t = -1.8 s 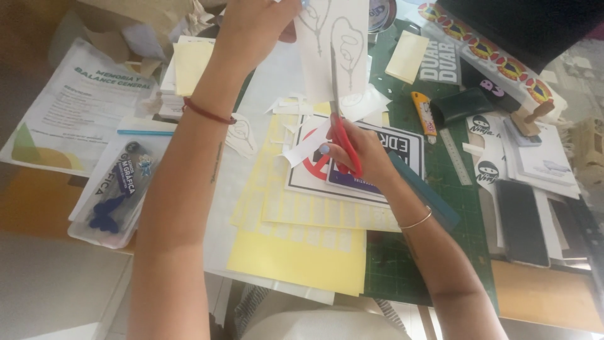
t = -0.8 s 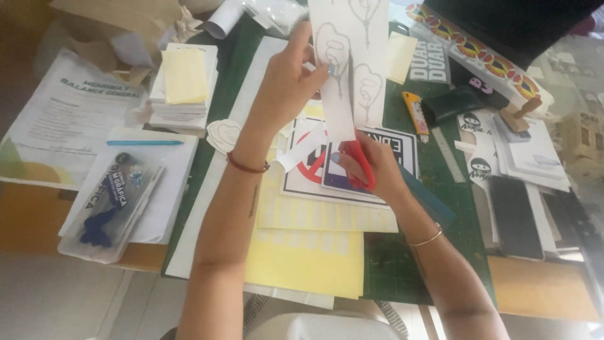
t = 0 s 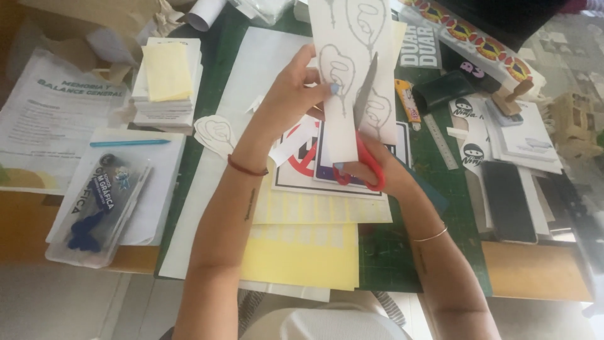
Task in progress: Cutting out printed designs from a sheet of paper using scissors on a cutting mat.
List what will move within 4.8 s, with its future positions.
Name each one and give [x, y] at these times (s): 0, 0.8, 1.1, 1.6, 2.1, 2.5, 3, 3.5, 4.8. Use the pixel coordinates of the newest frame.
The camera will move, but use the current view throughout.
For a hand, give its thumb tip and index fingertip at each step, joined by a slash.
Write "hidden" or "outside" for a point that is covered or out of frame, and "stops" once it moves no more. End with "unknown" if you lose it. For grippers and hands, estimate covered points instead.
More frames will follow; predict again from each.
white paper sheet with outline drawings: [353, 66] [354, 61] [356, 66] [360, 65] [356, 64] [348, 67] [347, 78] [341, 81] [345, 91]
left hand: [337, 84]/[336, 61] [331, 79]/[324, 49] [343, 86]/[332, 57] [347, 86]/[337, 58] [345, 84]/[331, 51] [329, 62]/[326, 70] [328, 79]/[309, 102] [316, 83]/[313, 98] [318, 99]/[321, 100]
right hand: [339, 164]/[335, 156] [350, 149]/[338, 148] [353, 155]/[338, 143] [347, 147]/[344, 145] [350, 146]/[345, 141] [343, 154]/[336, 131] [341, 152]/[342, 153] [342, 160]/[343, 157] [343, 168]/[343, 160]

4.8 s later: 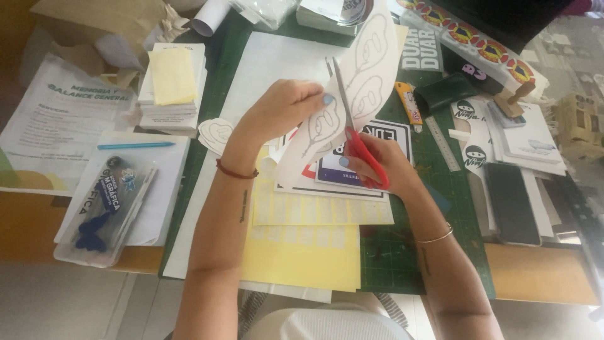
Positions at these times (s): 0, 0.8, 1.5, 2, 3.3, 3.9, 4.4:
red-handled scissors: [352, 135] [361, 135] [444, 101] [443, 109] [351, 137] [353, 133] [358, 129]
white paper sheet with outline drawings: [347, 93] [356, 94] [371, 91] [408, 90] [344, 59] [348, 62] [363, 66]
left hand: [320, 100]/[323, 101] [333, 117]/[331, 127] [350, 104]/[349, 122] [356, 139]/[355, 137] [324, 69]/[310, 93] [330, 72]/[314, 96] [342, 78]/[337, 98]
right hand: [345, 168]/[345, 160] [352, 162]/[352, 154] [398, 116]/[416, 98] [416, 119]/[435, 96] [335, 165]/[340, 149] [338, 161]/[344, 145] [343, 159]/[344, 147]

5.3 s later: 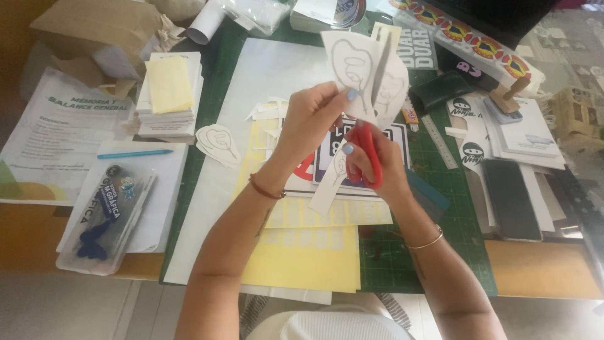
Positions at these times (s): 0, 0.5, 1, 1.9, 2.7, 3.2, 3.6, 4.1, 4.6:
red-handled scissors: [364, 130] [370, 132] [369, 131] [378, 124] [374, 120] [388, 112] [384, 114] [405, 107] [377, 118]
white paper sheet with outline drawings: [366, 76] [368, 87] [370, 88] [307, 45] [345, 61] [358, 69] [358, 69] [337, 86] [336, 101]
small paper cutout with outline drawing: hidden hidden hidden hidden hidden hidden hidden [353, 120] [342, 150]
left hand: [349, 94]/[350, 112] [370, 103]/[377, 83] [365, 100]/[379, 111] [305, 62]/[307, 86] [328, 67]/[351, 67] [338, 82]/[347, 109] [338, 78]/[345, 101] [334, 107]/[329, 123] [330, 120]/[324, 131]
right hand: [347, 147]/[344, 143] [351, 142]/[348, 146] [350, 144]/[345, 147] [359, 154]/[353, 147] [359, 143]/[350, 136] [372, 134]/[360, 124] [362, 133]/[360, 136] [376, 116]/[380, 117] [365, 145]/[373, 123]

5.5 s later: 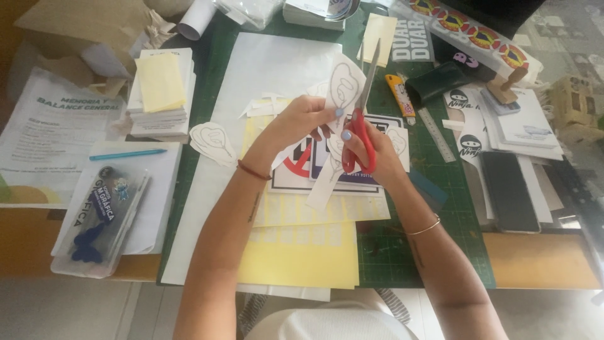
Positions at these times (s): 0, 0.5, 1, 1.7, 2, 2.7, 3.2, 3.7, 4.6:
white paper sheet with outline drawings: [344, 88] [346, 87] [334, 84] [321, 84] [330, 98] [330, 101] [339, 105] [335, 103] [315, 97]
left hand: [340, 109]/[341, 119] [342, 108]/[343, 120] [331, 104]/[330, 118] [318, 83]/[322, 95] [328, 93]/[330, 104] [334, 98]/[335, 110] [343, 99]/[345, 117] [339, 100]/[338, 117] [312, 92]/[317, 88]
right hand: [342, 134]/[339, 134] [344, 132]/[342, 135] [341, 137]/[346, 139] [340, 149]/[342, 143] [337, 151]/[339, 142] [338, 147]/[337, 147] [344, 141]/[335, 142] [343, 140]/[342, 144] [346, 148]/[348, 148]

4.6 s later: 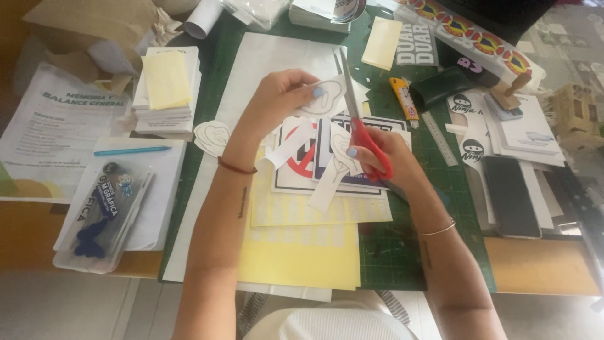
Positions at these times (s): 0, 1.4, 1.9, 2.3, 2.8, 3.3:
white paper sheet with outline drawings: [321, 97] [325, 90] [318, 81] [322, 81] [341, 94] [338, 93]
left hand: [318, 93]/[323, 89] [330, 88]/[333, 96] [322, 83]/[324, 93] [318, 87]/[320, 78] [333, 96]/[335, 97] [330, 95]/[335, 92]
right hand: [350, 149]/[352, 149] [344, 146]/[342, 144] [345, 153]/[347, 150] [347, 143]/[349, 144] [337, 150]/[338, 150] [338, 147]/[339, 151]

